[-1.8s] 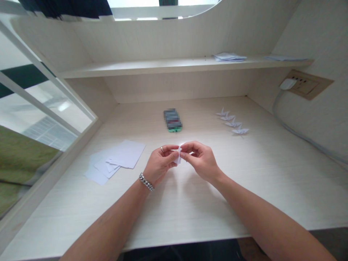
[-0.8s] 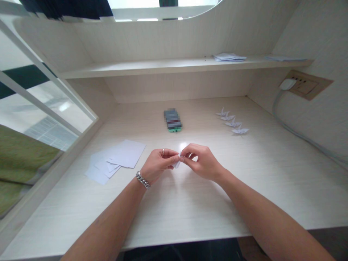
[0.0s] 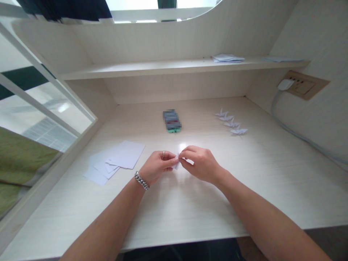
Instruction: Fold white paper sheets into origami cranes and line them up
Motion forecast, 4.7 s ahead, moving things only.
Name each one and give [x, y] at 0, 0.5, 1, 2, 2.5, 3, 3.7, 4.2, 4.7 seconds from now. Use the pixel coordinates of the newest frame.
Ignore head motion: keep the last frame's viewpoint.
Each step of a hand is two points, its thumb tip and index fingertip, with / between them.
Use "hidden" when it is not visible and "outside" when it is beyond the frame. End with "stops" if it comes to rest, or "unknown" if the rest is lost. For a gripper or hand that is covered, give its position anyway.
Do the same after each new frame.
white origami crane: [177, 161] [177, 153] [177, 153] [177, 152] [179, 152] [180, 152] [180, 155] [180, 155] [180, 151]
left hand: [182, 161]/[178, 164] [179, 152]/[179, 153] [181, 152]/[180, 152] [180, 152]/[179, 149] [181, 152]/[177, 147] [181, 154]/[176, 149] [182, 154]/[175, 156] [182, 153]/[178, 156] [176, 151]/[173, 148]
right hand: [182, 159]/[179, 161] [182, 154]/[177, 154] [179, 153]/[179, 153] [180, 150]/[179, 153] [180, 152]/[180, 157] [182, 147]/[181, 152] [180, 149]/[180, 153] [180, 151]/[180, 155] [183, 146]/[183, 150]

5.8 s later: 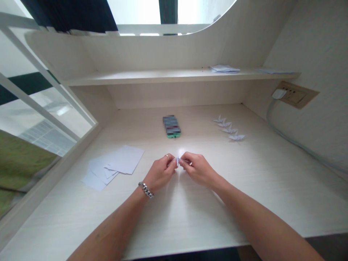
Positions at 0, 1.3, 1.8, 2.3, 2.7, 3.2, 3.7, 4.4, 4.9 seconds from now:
white origami crane: [178, 162] [181, 158] [180, 157] [181, 159] [181, 158] [181, 157] [182, 157] [183, 155] [184, 154]
right hand: [180, 161]/[182, 166] [184, 156]/[187, 163] [184, 155]/[187, 163] [183, 158]/[187, 165] [185, 155]/[187, 164] [187, 154]/[188, 164] [191, 150]/[193, 164] [187, 149]/[191, 158] [191, 147]/[195, 154]

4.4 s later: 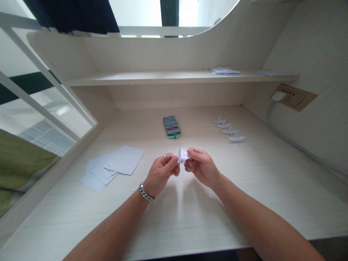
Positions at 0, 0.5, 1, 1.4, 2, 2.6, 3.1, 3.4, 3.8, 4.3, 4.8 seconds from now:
white origami crane: [183, 157] [184, 156] [185, 155] [186, 153] [180, 150] [184, 148] [217, 145] [245, 149] [244, 145] stops
left hand: [179, 158]/[176, 168] [174, 156]/[171, 166] [177, 158]/[173, 165] [173, 154]/[171, 165] [176, 154]/[173, 164] [184, 164]/[172, 175] [186, 173]/[180, 178] [188, 173]/[182, 177] [189, 173]/[184, 177] stops
right hand: [187, 151]/[191, 159] [191, 148]/[195, 156] [190, 149]/[195, 157] [193, 147]/[198, 156] [180, 160]/[184, 155] [189, 148]/[189, 152] [221, 144]/[219, 146] [250, 149]/[249, 149] [248, 146]/[248, 147] stops

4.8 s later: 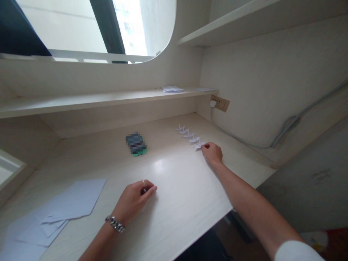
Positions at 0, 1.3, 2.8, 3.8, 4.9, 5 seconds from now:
white square paper sheet: [77, 200] [80, 205] [65, 197] [153, 186] [153, 184] [154, 182]
left hand: [156, 186]/[155, 192] [75, 206]/[59, 210] [54, 204]/[50, 208] [148, 198]/[152, 197] [147, 186]/[143, 185] [147, 185]/[142, 185]
right hand: [203, 146]/[204, 147] [152, 176]/[155, 180] [151, 177]/[153, 180] [161, 173]/[162, 176] [163, 179]/[166, 174] [162, 179]/[168, 176]

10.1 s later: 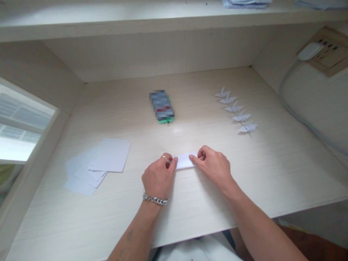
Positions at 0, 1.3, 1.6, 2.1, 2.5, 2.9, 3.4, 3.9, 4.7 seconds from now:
white square paper sheet: [184, 161] [183, 162] [183, 162] [183, 162] [184, 161] [184, 163] [185, 162] [188, 159] [174, 163]
left hand: [174, 159]/[172, 162] [175, 178]/[182, 168] [177, 185]/[181, 170] [173, 187]/[178, 172] [180, 186]/[185, 171] [180, 186]/[184, 171] [177, 173]/[180, 171] [183, 169]/[186, 171] [169, 159]/[169, 159]
right hand: [193, 156]/[199, 159] [182, 180]/[181, 166] [183, 181]/[181, 166] [183, 180]/[181, 165] [200, 178]/[197, 165] [188, 184]/[184, 170] [186, 183]/[181, 172] [193, 166]/[188, 166] [178, 157]/[179, 158]

